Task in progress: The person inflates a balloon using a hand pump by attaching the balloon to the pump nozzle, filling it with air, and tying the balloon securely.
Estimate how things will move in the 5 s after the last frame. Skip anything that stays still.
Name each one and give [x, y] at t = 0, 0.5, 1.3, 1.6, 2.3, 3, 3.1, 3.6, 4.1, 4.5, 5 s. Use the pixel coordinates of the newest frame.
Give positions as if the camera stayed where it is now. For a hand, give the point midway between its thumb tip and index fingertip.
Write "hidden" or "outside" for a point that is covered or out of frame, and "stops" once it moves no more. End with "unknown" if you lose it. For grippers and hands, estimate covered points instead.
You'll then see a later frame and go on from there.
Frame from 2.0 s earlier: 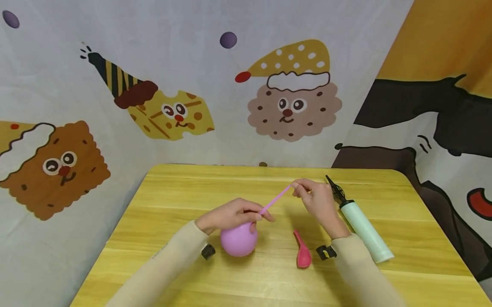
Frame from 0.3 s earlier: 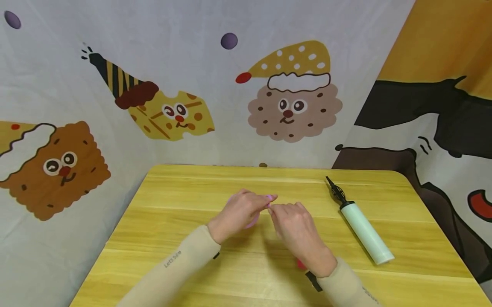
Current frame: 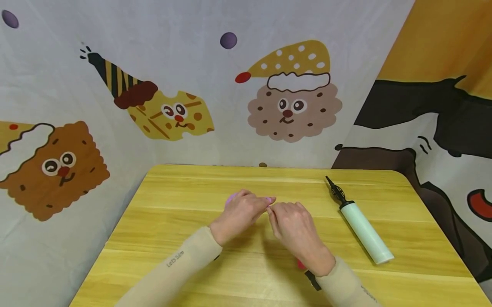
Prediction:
inflated light purple balloon: [234, 203] [247, 223] [250, 236] [248, 239] [247, 241] [247, 238] [247, 238] [252, 237] [261, 238] [265, 235] [264, 234]
right hand: [274, 215] [274, 207] [264, 206] [263, 210] [264, 212] [263, 210] [263, 210] [268, 208] [270, 209] [279, 211] [278, 210]

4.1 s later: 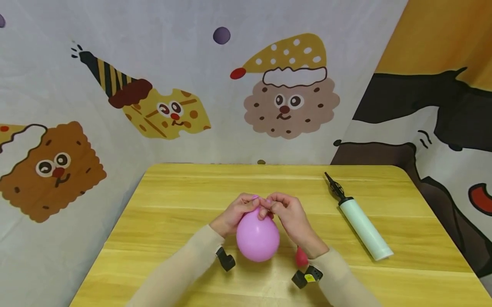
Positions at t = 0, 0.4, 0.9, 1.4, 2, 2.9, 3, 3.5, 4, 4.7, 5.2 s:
inflated light purple balloon: [258, 237] [262, 234] [261, 233] [259, 231] [262, 230] [257, 231] [257, 232] [245, 234] [250, 232] [257, 223] [259, 213]
left hand: [266, 204] [274, 208] [272, 204] [268, 202] [270, 201] [265, 202] [265, 202] [265, 210] [261, 221] [264, 204] [261, 193]

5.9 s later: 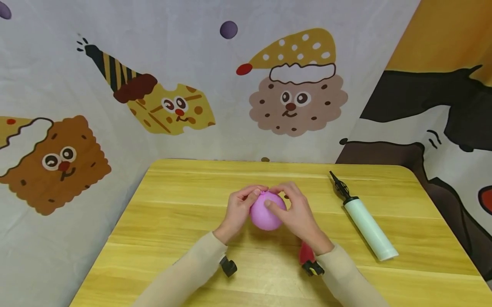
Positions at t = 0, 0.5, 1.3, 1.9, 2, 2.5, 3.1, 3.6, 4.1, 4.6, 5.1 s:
inflated light purple balloon: [268, 211] [262, 204] [258, 203] [215, 194] [206, 190] [194, 188] [204, 175] [168, 176] stops
deflated pink-red balloon: [306, 253] [306, 253] [306, 253] [306, 253] [306, 253] [306, 253] [306, 253] [306, 253] [306, 253] [301, 250] [281, 203]
left hand: [264, 190] [254, 183] [248, 194] [211, 185] [203, 181] [189, 175] [214, 179] [270, 212] [307, 243] [300, 241] [282, 202]
right hand: [269, 198] [273, 204] [270, 204] [295, 200] [300, 199] [306, 200] [314, 207] [322, 213] [330, 213] [332, 213] [334, 211]

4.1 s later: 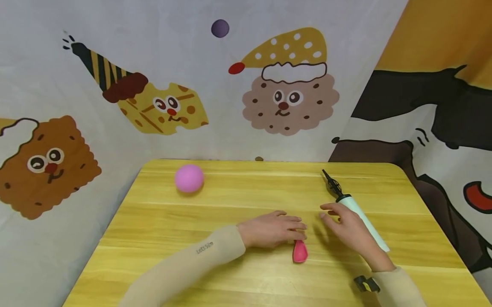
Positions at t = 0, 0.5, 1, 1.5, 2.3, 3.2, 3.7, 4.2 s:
deflated pink-red balloon: [300, 251] [295, 248] [274, 202] [247, 191] [227, 195] [231, 192] [235, 189] [231, 187]
mint green hand pump with black nozzle: [359, 217] [359, 217] [359, 217] [359, 217] [351, 220] [348, 216] [313, 223] [294, 231]
left hand: [300, 242] [294, 240] [275, 201] [250, 192] [233, 190] [236, 187] [239, 184] [235, 181]
right hand: [323, 211] [325, 211] [326, 209] [329, 207] [351, 203] [353, 219] [317, 227] [303, 235]

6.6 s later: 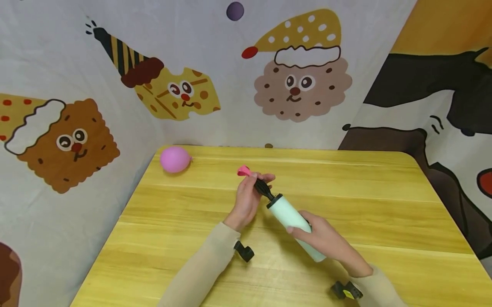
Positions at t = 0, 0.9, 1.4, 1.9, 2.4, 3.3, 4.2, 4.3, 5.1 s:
deflated pink-red balloon: [244, 171] [249, 162] [247, 164] [247, 163] [250, 162] [245, 166] [248, 155] [248, 155] [245, 158]
mint green hand pump with black nozzle: [287, 215] [290, 210] [289, 210] [292, 208] [293, 207] [290, 208] [290, 199] [290, 199] [287, 202]
left hand: [262, 176] [255, 170] [253, 173] [254, 175] [258, 166] [261, 170] [253, 167] stops
right hand: [291, 225] [293, 218] [292, 218] [294, 214] [298, 214] [295, 215] [296, 207] stops

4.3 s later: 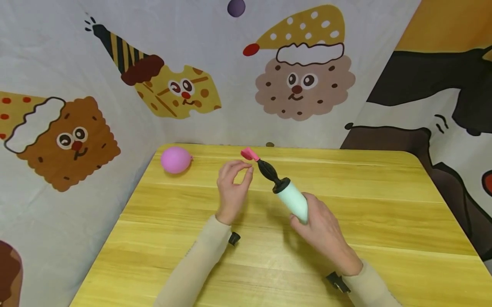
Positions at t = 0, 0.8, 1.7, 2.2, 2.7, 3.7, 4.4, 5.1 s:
deflated pink-red balloon: [249, 154] [246, 157] [244, 157] [244, 156] [244, 154] [242, 152] [236, 150] [235, 150]
mint green hand pump with black nozzle: [291, 199] [288, 201] [288, 201] [290, 196] [291, 193] [288, 193] [280, 200] [276, 201]
left hand: [253, 167] [251, 166] [251, 164] [249, 163] [252, 166] [258, 156] [250, 147] [246, 151]
right hand: [298, 207] [295, 208] [293, 208] [298, 202] [300, 198] [297, 198] [282, 208] [278, 210]

